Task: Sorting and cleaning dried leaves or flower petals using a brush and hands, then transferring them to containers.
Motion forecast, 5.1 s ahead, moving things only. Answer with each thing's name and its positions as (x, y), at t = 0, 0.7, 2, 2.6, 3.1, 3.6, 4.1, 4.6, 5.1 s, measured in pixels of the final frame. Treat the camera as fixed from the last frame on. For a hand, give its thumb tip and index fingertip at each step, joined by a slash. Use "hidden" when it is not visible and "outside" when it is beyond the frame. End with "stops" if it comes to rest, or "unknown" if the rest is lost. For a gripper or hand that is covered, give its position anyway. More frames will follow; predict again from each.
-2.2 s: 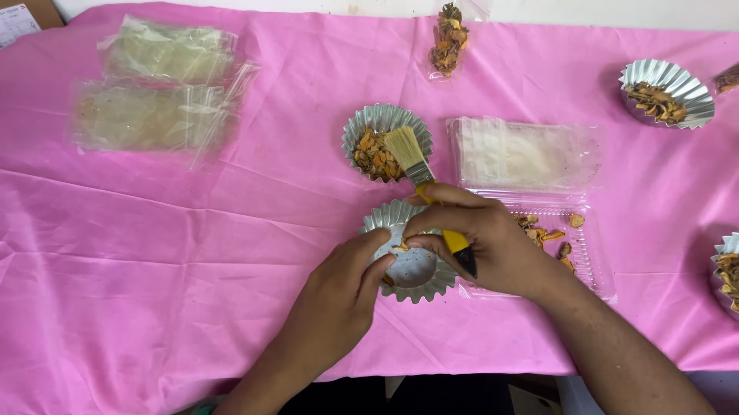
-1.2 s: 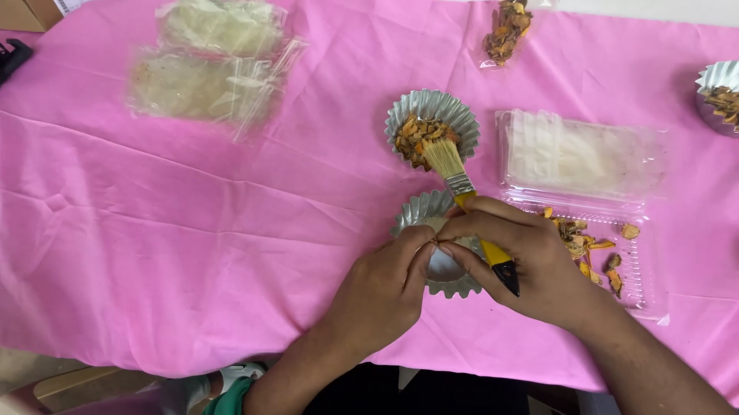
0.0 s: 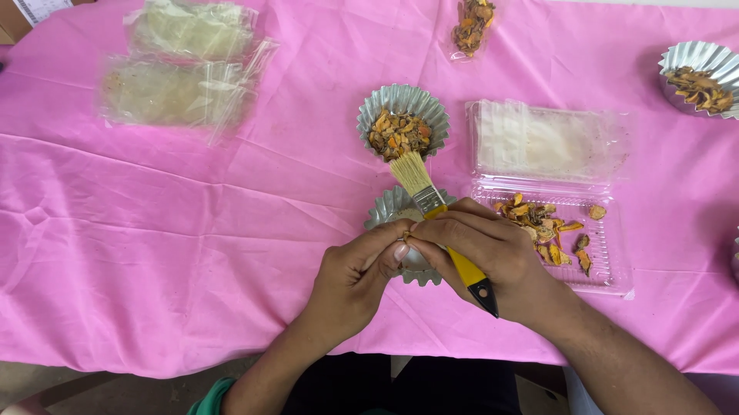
yellow-handled paintbrush: (447, 233) (506, 234) (507, 254) (434, 230) (434, 231) (438, 228) (515, 293) (528, 302) (470, 275)
thin dried orange-brown piece: (406, 235) (383, 227) (384, 226) (400, 237) (401, 243) (401, 239) (398, 236) (404, 238) (425, 281)
left hand: (400, 252)/(416, 230) (376, 235)/(395, 225) (376, 232)/(393, 232) (394, 238)/(402, 258) (394, 250)/(404, 265) (393, 249)/(392, 262) (390, 248)/(388, 264) (398, 259)/(392, 272) (420, 290)/(415, 304)
right hand: (424, 259)/(415, 235) (545, 232)/(480, 217) (498, 258)/(461, 239) (414, 260)/(402, 233) (410, 254)/(403, 238) (420, 239)/(413, 226) (516, 290)/(491, 270) (525, 301)/(500, 280) (439, 284)/(440, 272)

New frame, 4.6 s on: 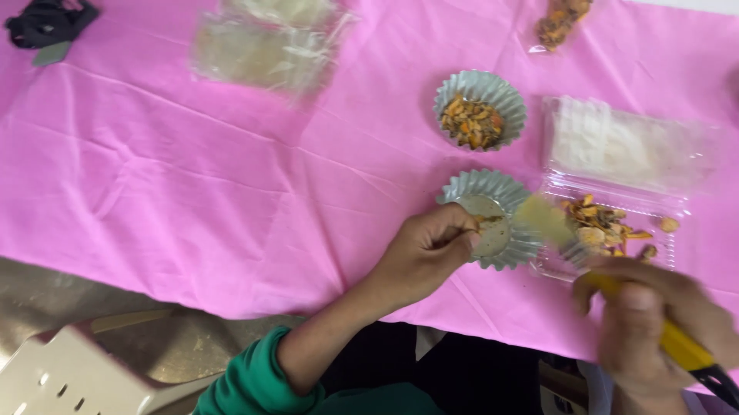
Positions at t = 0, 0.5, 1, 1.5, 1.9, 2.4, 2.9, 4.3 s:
yellow-handled paintbrush: (618, 294) (555, 261) (703, 250) (573, 219) (504, 200) (521, 197) (578, 227) (550, 288)
thin dried orange-brown piece: (486, 219) (507, 261) (639, 235) hidden hidden hidden hidden hidden
small dried orange piece: hidden hidden hidden hidden hidden (486, 222) (517, 242) (482, 236)
left hand: (476, 239)/(470, 250) (502, 268)/(497, 281) (456, 234)/(460, 222) (446, 238)/(451, 231) (446, 250)/(452, 238) (451, 238)/(456, 230) (508, 250)/(516, 250) (474, 231)/(471, 243)
right hand: (619, 291)/(584, 271) (519, 266)/(522, 255) (650, 241)/(666, 239) (558, 244)/(524, 215) (486, 250)/(475, 230) (512, 245)/(493, 232) (523, 248)/(534, 232) (558, 300)/(544, 270)

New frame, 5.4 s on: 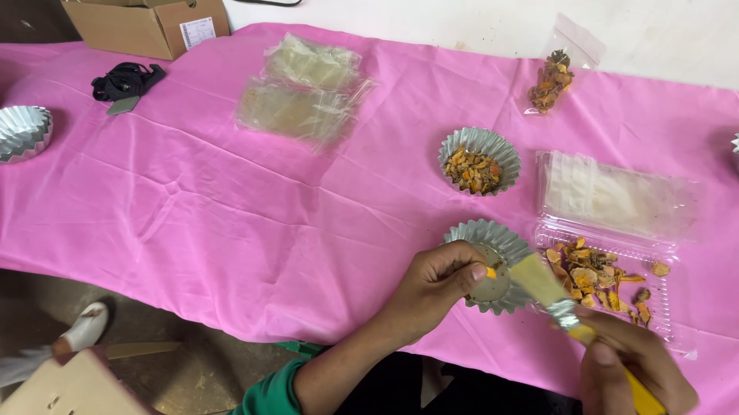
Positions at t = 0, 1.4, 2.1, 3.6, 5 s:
yellow-handled paintbrush: (591, 342) (544, 293) (544, 296) (611, 329) (579, 310)
small dried orange piece: (491, 272) (504, 297) (505, 291) (485, 262) hidden
left hand: (485, 267)/(481, 283) (481, 300)/(496, 292) (501, 296)/(505, 294) (481, 276)/(477, 278) (428, 266)/(469, 271)
right hand: (584, 344)/(577, 319) (519, 290)/(517, 289) (516, 288)/(515, 290) (586, 328)/(561, 310) (542, 322)/(535, 305)

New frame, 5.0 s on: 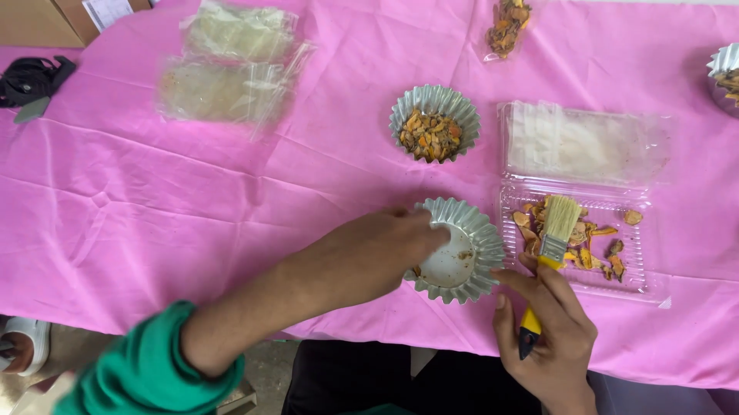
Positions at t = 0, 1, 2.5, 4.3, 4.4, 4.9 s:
yellow-handled paintbrush: (545, 277) (552, 282) (521, 201) (605, 289) (537, 280) (563, 266)
dried orange-brown slice: (417, 271) (450, 207) (459, 209) (455, 199) (450, 192) (453, 191)
left hand: (383, 250)/(426, 250) (460, 215)/(467, 215) (457, 217)/(459, 224) (447, 201)/(460, 205) (446, 197)/(461, 199) (450, 199)/(451, 206)
right hand: (509, 294)/(499, 276) (523, 305)/(507, 283) (461, 235)/(470, 200) (646, 309)/(609, 270) (553, 290)/(530, 255) (552, 279)/(544, 256)

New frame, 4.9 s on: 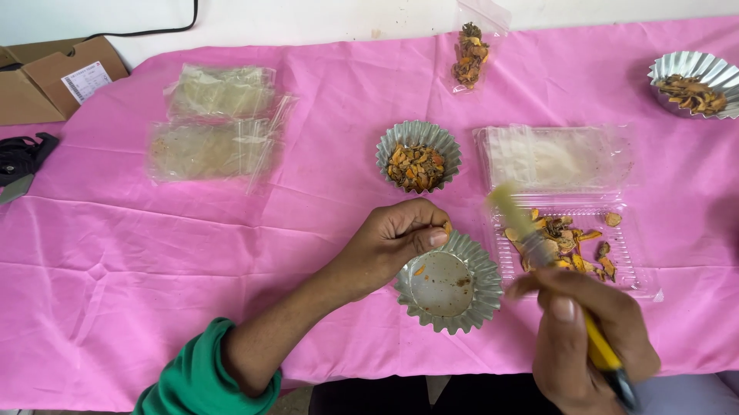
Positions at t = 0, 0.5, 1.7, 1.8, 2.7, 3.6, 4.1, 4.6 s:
yellow-handled paintbrush: (560, 288) (503, 234) (532, 297) (507, 315) (632, 250) (660, 269) (678, 282) (499, 260)
dried orange-brown slice: (447, 228) (451, 236) (449, 226) (445, 223) (582, 254) hidden hidden hidden
left hand: (445, 235)/(446, 240) (447, 239)/(445, 249) (437, 231)/(456, 231) (435, 227)/(454, 227) (406, 273)/(407, 232) (349, 323)/(346, 289) (410, 278)/(406, 287) (412, 278)/(414, 280)
right hand: (552, 302)/(541, 280) (455, 253)/(458, 225) (553, 311)/(535, 274) (517, 300)/(496, 289) (590, 259)/(585, 234) outside/(535, 399) (657, 285)/(609, 262) (490, 297)/(462, 277)

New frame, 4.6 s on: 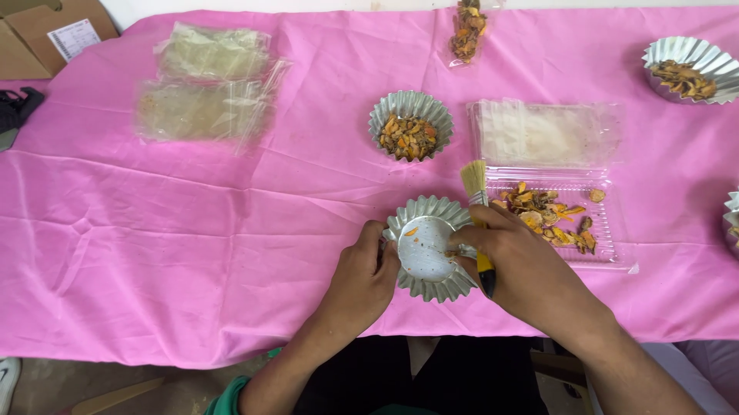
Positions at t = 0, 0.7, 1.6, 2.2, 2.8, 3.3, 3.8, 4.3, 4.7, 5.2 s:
yellow-handled paintbrush: (482, 228) (460, 215) (453, 228) (461, 201) (531, 173) (492, 127) (532, 158) (506, 192) (476, 161) (478, 168)
tiny dried brown fragment: (450, 252) hidden hidden hidden (473, 189) (443, 145) (420, 140) (411, 142) (432, 169) (445, 177)
left hand: (396, 242)/(398, 245) (389, 188)/(393, 147) (493, 312)/(505, 223) unknown
right hand: (471, 264)/(445, 245) (464, 251)/(450, 248) (451, 255)/(445, 234) (470, 246)/(443, 226) (473, 198)/(472, 190) (452, 157)/(449, 150) (520, 145)/(502, 130) (496, 176)/(477, 174) (439, 183)/(436, 150) (453, 180)/(449, 174)

